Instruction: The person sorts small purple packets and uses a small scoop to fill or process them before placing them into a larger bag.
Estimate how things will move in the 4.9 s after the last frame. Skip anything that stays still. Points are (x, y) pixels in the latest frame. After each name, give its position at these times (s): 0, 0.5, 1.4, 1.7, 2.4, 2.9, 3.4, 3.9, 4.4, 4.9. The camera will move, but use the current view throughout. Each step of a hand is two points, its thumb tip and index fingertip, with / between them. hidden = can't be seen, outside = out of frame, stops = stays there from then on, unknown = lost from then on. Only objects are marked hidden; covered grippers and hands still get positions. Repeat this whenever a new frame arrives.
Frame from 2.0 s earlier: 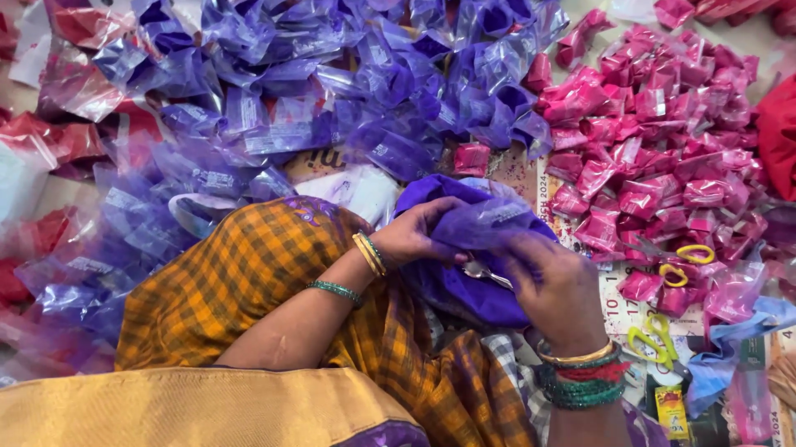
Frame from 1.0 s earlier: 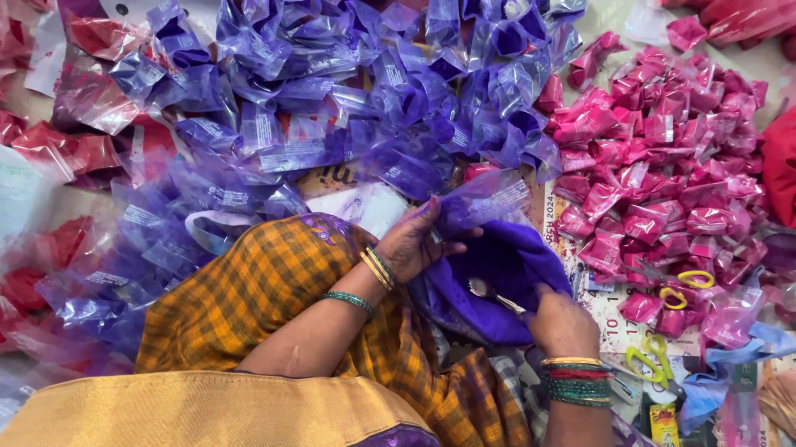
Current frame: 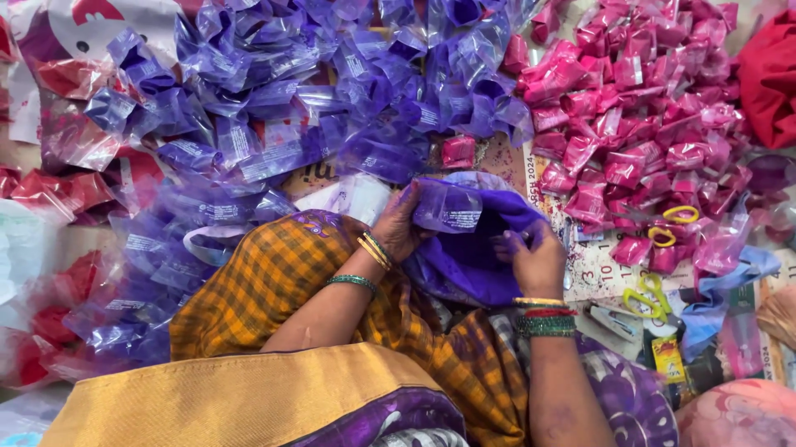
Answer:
small metal spoon: (507, 238) (519, 236) (552, 230) (543, 238) (529, 250) (522, 257) stops
small clear plastic packet: (448, 207) (449, 195) (445, 193) (431, 221) (491, 265) outside outside hidden hidden hidden
left hand: (414, 180)/(435, 186) (414, 171)/(433, 180) (405, 174)/(430, 183) (399, 236)/(411, 217) (438, 262)/(439, 202) (400, 155)/(384, 137) (364, 140)/(356, 128) (337, 162)/(324, 149) (365, 175)/(347, 145) (376, 176)/(370, 171)
right hand: (509, 232)/(516, 233) (558, 235)/(564, 234) (571, 280)/(575, 280) (513, 262)/(534, 252) (496, 281)/(503, 267) outside (483, 39)/(467, 12) (504, 280)/(508, 262) (510, 279)/(514, 263) (500, 271)/(503, 258)

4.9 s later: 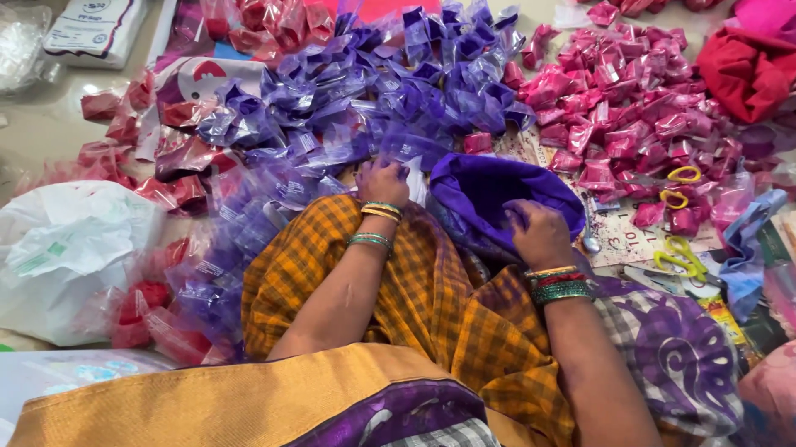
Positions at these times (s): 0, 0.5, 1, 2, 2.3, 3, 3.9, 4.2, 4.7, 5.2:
small clear plastic packet: hidden (455, 191) (470, 198) (411, 117) (476, 155) (448, 222) (462, 223) (465, 212) (466, 196) (461, 191)
left hand: (406, 171)/(401, 170) (452, 187)/(446, 182) (441, 200)/(442, 196) (408, 154)/(405, 154) (449, 186)/(437, 187) (454, 191)/(457, 194) (471, 254)/(487, 184) (478, 243)/(487, 184) (474, 232)/(472, 166) (473, 223)/(458, 158)
right hand: (508, 212)/(509, 203) (478, 219)/(494, 173) (499, 198)/(497, 194) (460, 236)/(446, 194) (483, 200)/(464, 179) (471, 222)/(464, 204) (468, 247)/(461, 233) (481, 237)/(473, 213) (538, 240)/(559, 228) (562, 200)/(572, 205)

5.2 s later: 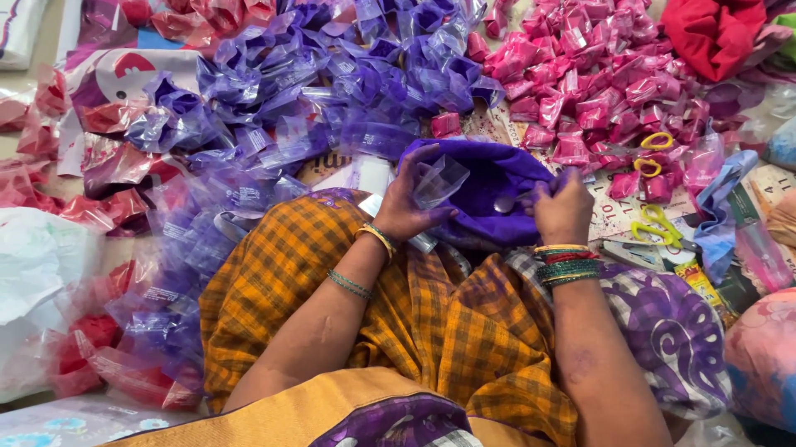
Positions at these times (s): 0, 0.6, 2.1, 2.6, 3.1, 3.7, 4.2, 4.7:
small metal spoon: (517, 204) (510, 198) (526, 168) (506, 190) (500, 171) (504, 165) (523, 179) (493, 187)
left hand: (454, 214)/(434, 147) (455, 212)/(436, 147) (453, 210)/(428, 143) (454, 208)/(428, 143) (451, 204)/(422, 139) stops
right hand: (540, 182)/(550, 187) (527, 186)/(535, 192) (555, 167)/(562, 172) (522, 180)/(531, 185) (531, 172)/(543, 180) (538, 167)/(548, 177) (525, 170)/(527, 166) (506, 180)/(516, 184)

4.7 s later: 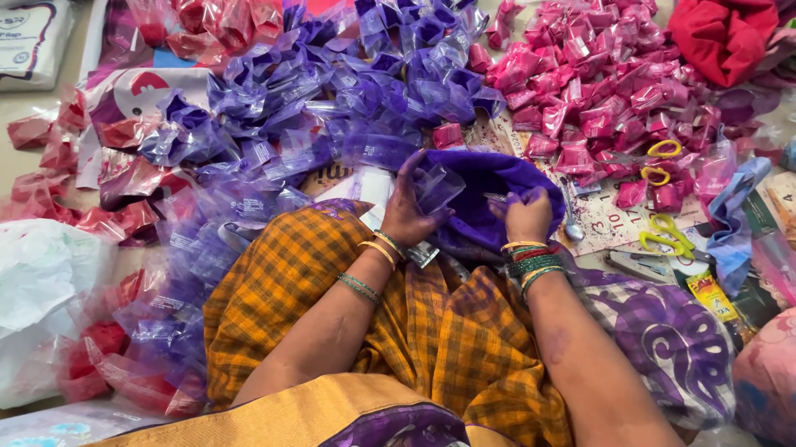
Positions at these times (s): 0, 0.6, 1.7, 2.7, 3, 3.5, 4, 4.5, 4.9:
small metal spoon: (495, 197) (502, 181) (494, 194) (488, 189) (495, 185) (474, 193) (496, 213) (491, 196) (484, 188)
left hand: (451, 215)/(421, 151) (449, 211)/(412, 148) (449, 212)/(407, 148) (445, 210)/(405, 148) (447, 209)/(405, 148) (445, 213)/(408, 151) (443, 213)/(408, 151) (442, 215)/(408, 151) (439, 211)/(400, 150)
right hand: (511, 190)/(520, 194) (538, 183)/(550, 189) (530, 191)/(535, 193) (509, 199)/(523, 193) (529, 200)/(542, 201) (497, 199)/(495, 197) (526, 205)/(531, 207) (505, 193)/(513, 192) (510, 197)/(522, 191)

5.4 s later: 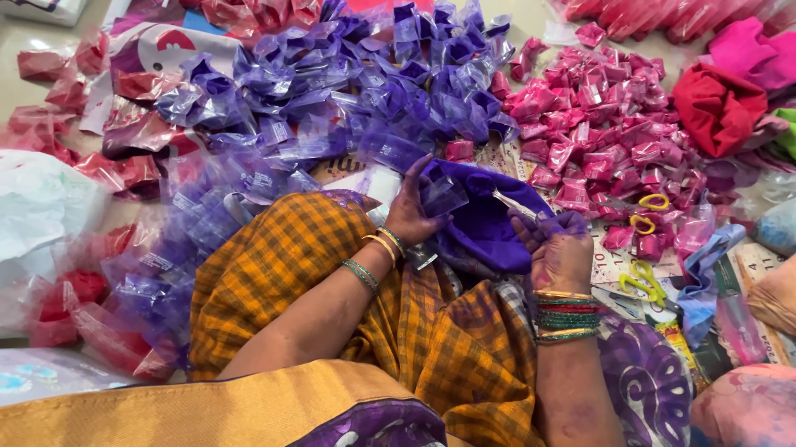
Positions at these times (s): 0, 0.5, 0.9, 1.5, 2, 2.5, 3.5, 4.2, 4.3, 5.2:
small metal spoon: (510, 204) (513, 197) (516, 192) (491, 215) (492, 210) (495, 204) hidden hidden hidden hidden
small clear plastic packet: (443, 195) (438, 201) (434, 197) (435, 198) (437, 195) (435, 197) (436, 198) (450, 205) (462, 208) (458, 220)
left hand: (449, 220)/(426, 155) (451, 223)/(425, 156) (447, 221)/(419, 156) (446, 221)/(419, 157) (448, 219)/(418, 156) (445, 220)/(419, 156) (448, 223)/(423, 159) (441, 245)/(456, 196) (445, 253)/(462, 204) (446, 250)/(452, 211)
right hand: (543, 213)/(552, 222) (467, 235)/(453, 224) (539, 207)/(544, 206) (500, 218)/(511, 215) (517, 224)/(530, 227) (524, 212)/(536, 221) (492, 231)/(503, 198) (491, 215)/(481, 193) (500, 219)/(488, 198) (489, 229)/(479, 203)

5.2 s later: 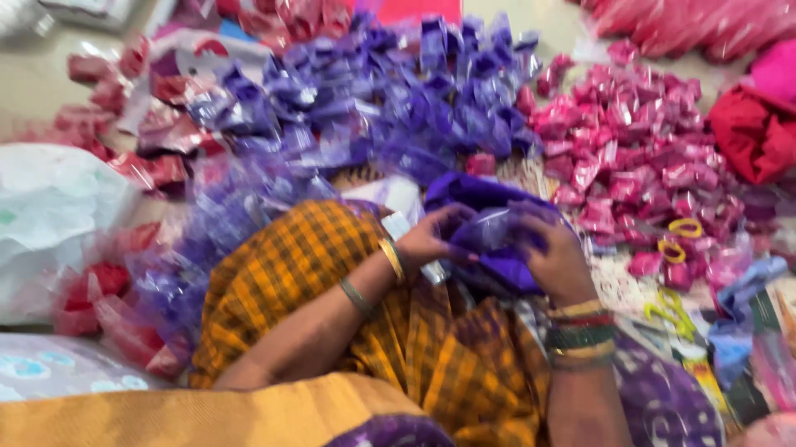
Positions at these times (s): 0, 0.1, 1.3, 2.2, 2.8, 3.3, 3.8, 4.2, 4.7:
small clear plastic packet: (488, 230) (483, 222) (376, 54) (392, 11) hidden hidden hidden hidden hidden
small clear plastic packet: (415, 248) (415, 248) (415, 248) (415, 248) (415, 248) (426, 243) (447, 227) (487, 280) (485, 265)
left hand: (472, 258)/(481, 219) (470, 254)/(477, 212) (395, 86)/(381, 79) (429, 32)/(423, 20) (395, 199)/(379, 180) (414, 214)/(407, 206) (442, 200)/(429, 199) (464, 232)/(470, 226) (458, 237)/(460, 234)
right hand: (519, 241)/(511, 214) (517, 249)/(506, 233) (539, 223)/(537, 212) (525, 221)/(524, 211) (540, 224)/(539, 214) (527, 239)/(526, 225) (501, 250)/(500, 230) (488, 262)/(479, 231) (488, 255)/(485, 237)

